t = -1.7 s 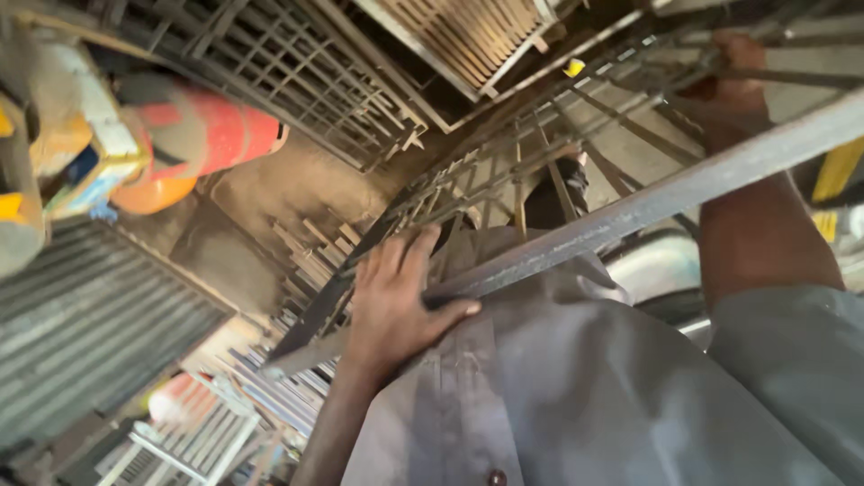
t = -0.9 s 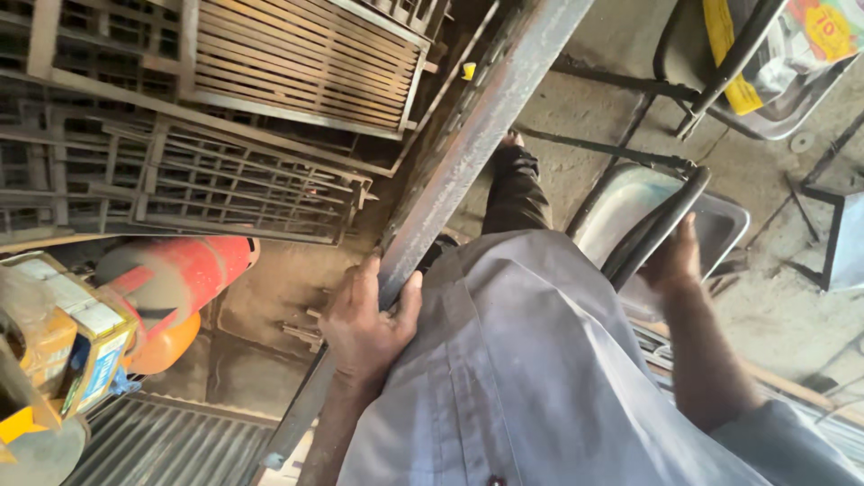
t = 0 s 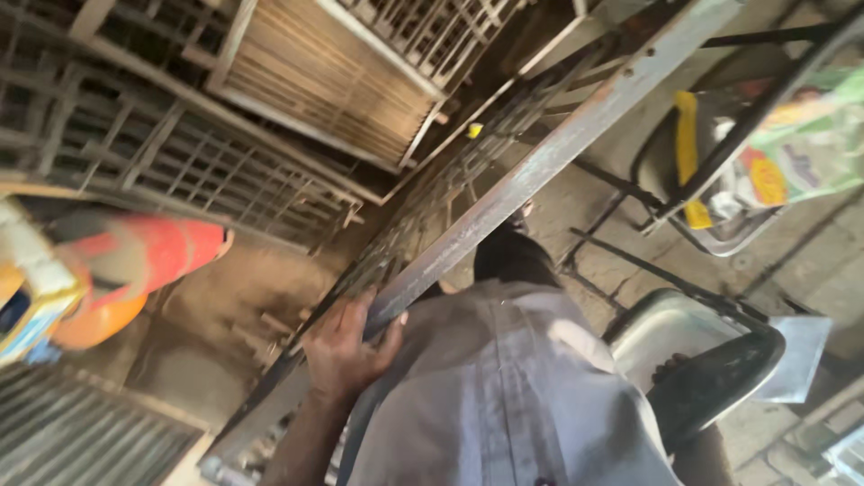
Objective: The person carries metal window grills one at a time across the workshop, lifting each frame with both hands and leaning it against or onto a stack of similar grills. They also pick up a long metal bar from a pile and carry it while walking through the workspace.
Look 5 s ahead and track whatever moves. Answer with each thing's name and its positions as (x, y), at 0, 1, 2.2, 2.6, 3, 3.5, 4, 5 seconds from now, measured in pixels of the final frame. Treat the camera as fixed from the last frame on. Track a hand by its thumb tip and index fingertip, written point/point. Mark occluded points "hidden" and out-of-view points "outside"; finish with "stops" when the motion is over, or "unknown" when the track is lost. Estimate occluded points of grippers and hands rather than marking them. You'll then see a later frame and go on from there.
large steel window grill: (466, 196) (351, 259) (327, 263) (335, 277) (346, 304) (333, 341) stops
small narrow slatted grill: (331, 81) (331, 81) (331, 81) (267, 162) (329, 205) (369, 224) (324, 281) (251, 343)
left hand: (399, 315)/(371, 288) (417, 296)/(373, 279) (372, 323)/(367, 328) (385, 324)/(376, 327) (401, 319)/(389, 325) (394, 340)/(374, 339) (386, 330)/(380, 332) (369, 325)/(375, 339)
right hand: (705, 345)/(673, 336) (484, 123)/(475, 85) unknown

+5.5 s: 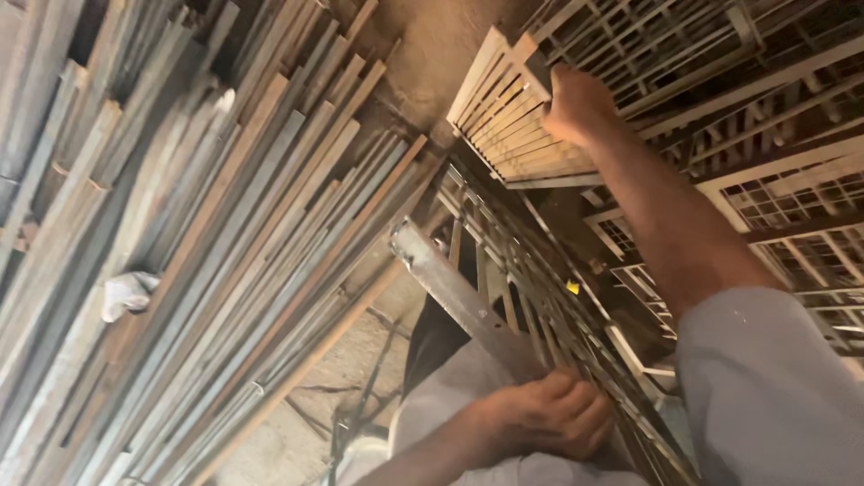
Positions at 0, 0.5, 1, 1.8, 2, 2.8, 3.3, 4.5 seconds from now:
large steel window grill: (527, 297) (542, 290) (532, 273) (655, 390) (662, 369) (602, 393) (557, 346) (556, 329)
small narrow slatted grill: (520, 121) (567, 83) (570, 92) (545, 166) stops
left hand: (589, 408)/(571, 411) (579, 404)/(569, 401) (556, 401)/(554, 400) (625, 391)/(620, 358) (645, 391)/(641, 323) (381, 294)/(370, 263) (361, 232)/(367, 224) (428, 178)/(459, 186)
right hand: (550, 112)/(557, 78) (609, 44)/(636, 13) (620, 42)/(644, 11) (711, 346)/(704, 296) outside (636, 414)/(619, 395) (655, 459)/(636, 435) (655, 432)/(655, 437)

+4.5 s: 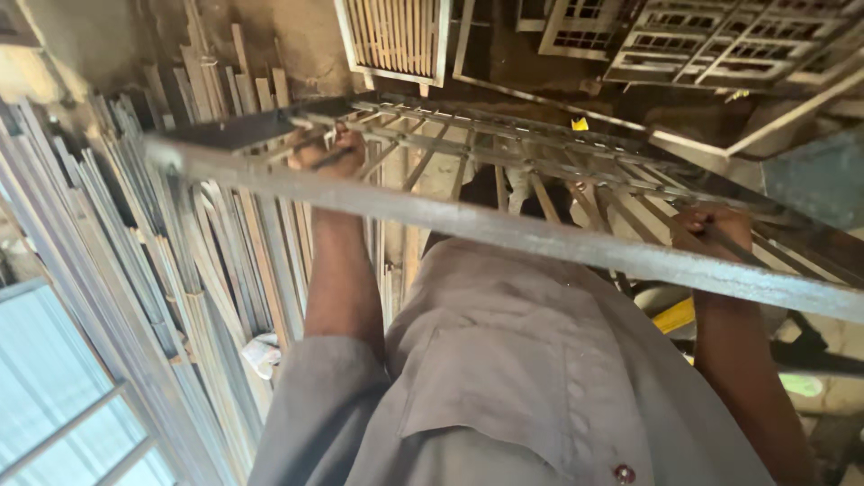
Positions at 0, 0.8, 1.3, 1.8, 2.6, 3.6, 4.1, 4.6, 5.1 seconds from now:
large steel window grill: (506, 169) (526, 197) (539, 200) (555, 218) (637, 231) (759, 204) (766, 178) (826, 135) (772, 155)
left hand: (289, 125)/(328, 112) (332, 181)/(359, 168) (337, 168)/(360, 156) (339, 215)/(366, 204) (413, 218)/(434, 206) (525, 156)/(552, 159) (557, 134)/(575, 131) (542, 64)/(555, 71) (546, 99)/(567, 102)
right hand: (707, 199)/(710, 204) (736, 227)/(741, 230) (746, 218)/(747, 220) (752, 209)/(749, 210) (839, 234)/(823, 224) outside outside outside outside

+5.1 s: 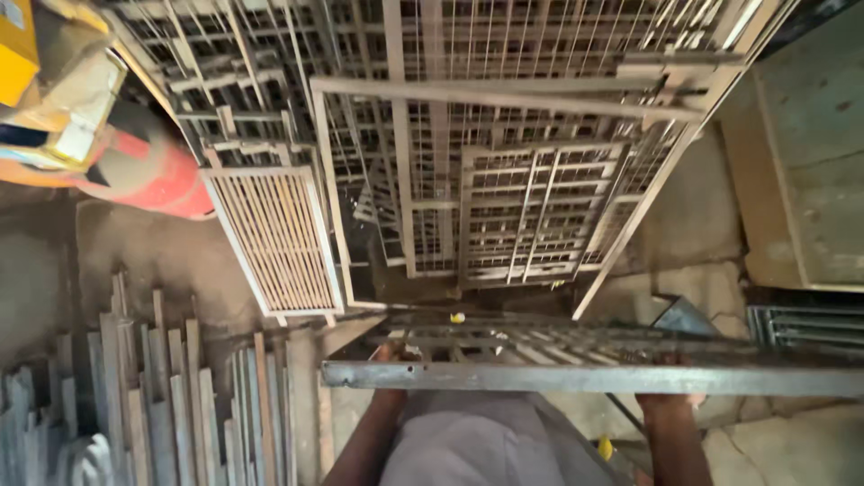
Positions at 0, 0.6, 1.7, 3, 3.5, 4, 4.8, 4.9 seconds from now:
large steel window grill: (533, 351) (576, 245) (487, 196) (614, 296) stops
left hand: (392, 328)/(410, 327) (378, 234)/(392, 238) outside (519, 353)/(520, 340) outside outside/(569, 476) outside outside/(549, 485)
right hand: (696, 344)/(672, 324) (577, 246)/(603, 231) (529, 193)/(540, 186) outside outside outside outside outside

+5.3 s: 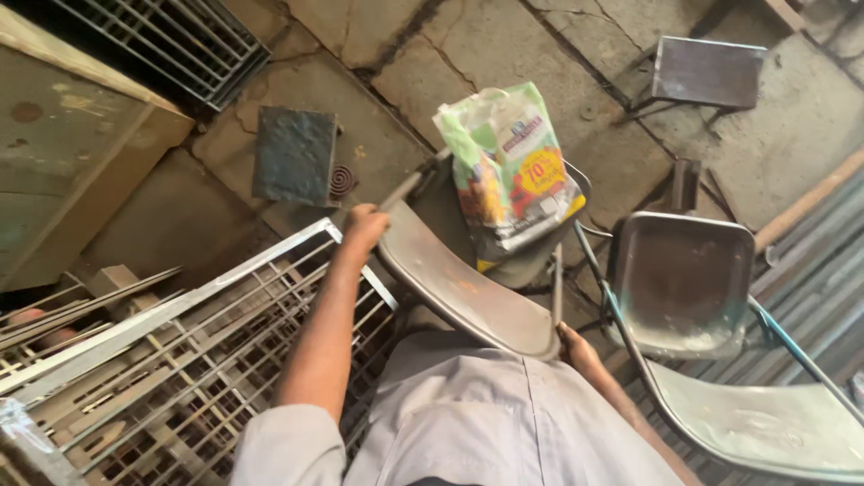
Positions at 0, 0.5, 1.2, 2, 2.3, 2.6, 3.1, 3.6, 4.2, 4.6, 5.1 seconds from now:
brown metal folding chair: (479, 263) (475, 231) (382, 11) outside outside outside outside outside outside stops
green and yellow printed bag: (510, 165) (509, 141) outside outside outside outside outside outside outside outside outside
left hand: (389, 218)/(381, 214) (396, 191)/(380, 188) outside/(258, 11) (308, 182)/(297, 173) (430, 289)/(432, 313) (439, 248)/(437, 258) (390, 227)/(385, 240) (401, 220)/(396, 233) (372, 180)/(367, 193) (368, 202)/(371, 215) (344, 199)/(338, 211)
right hand: (563, 316)/(550, 322) (556, 286)/(549, 296) (481, 3)/(479, 13) outside outside outside outside outside outside outside outside

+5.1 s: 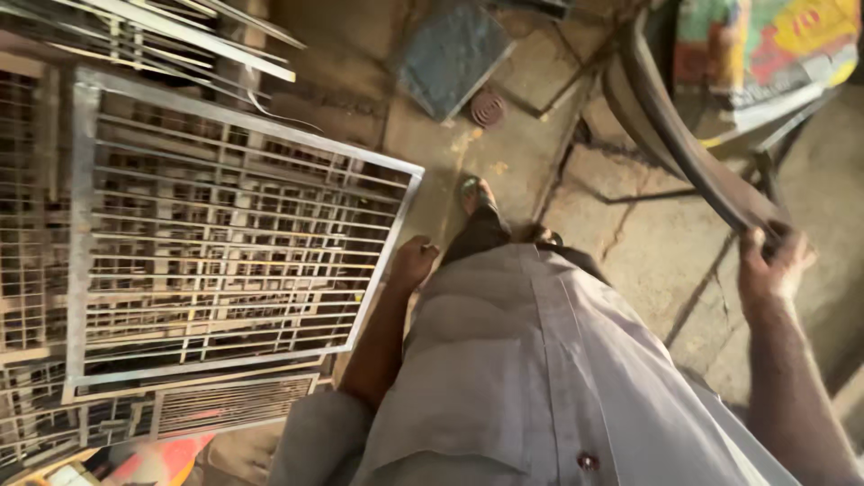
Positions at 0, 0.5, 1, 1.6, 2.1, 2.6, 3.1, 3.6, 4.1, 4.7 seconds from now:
brown metal folding chair: (709, 135) (713, 116) (712, 122) (650, 97) (835, 92) stops
green and yellow printed bag: (763, 57) (761, 27) (773, 27) (756, 5) stops
left hand: (439, 244)/(429, 234) (405, 254)/(398, 250) (401, 214)/(395, 208) (472, 203)/(455, 203) (625, 233)/(620, 215) (833, 267)/(826, 242) outside outside outside outside
right hand: (749, 231)/(773, 227) (763, 228)/(789, 226) (753, 226)/(783, 226) (673, 216)/(756, 213) (690, 457)/(677, 457) (655, 441)/(639, 443) (753, 484)/(730, 483) outside outside outside

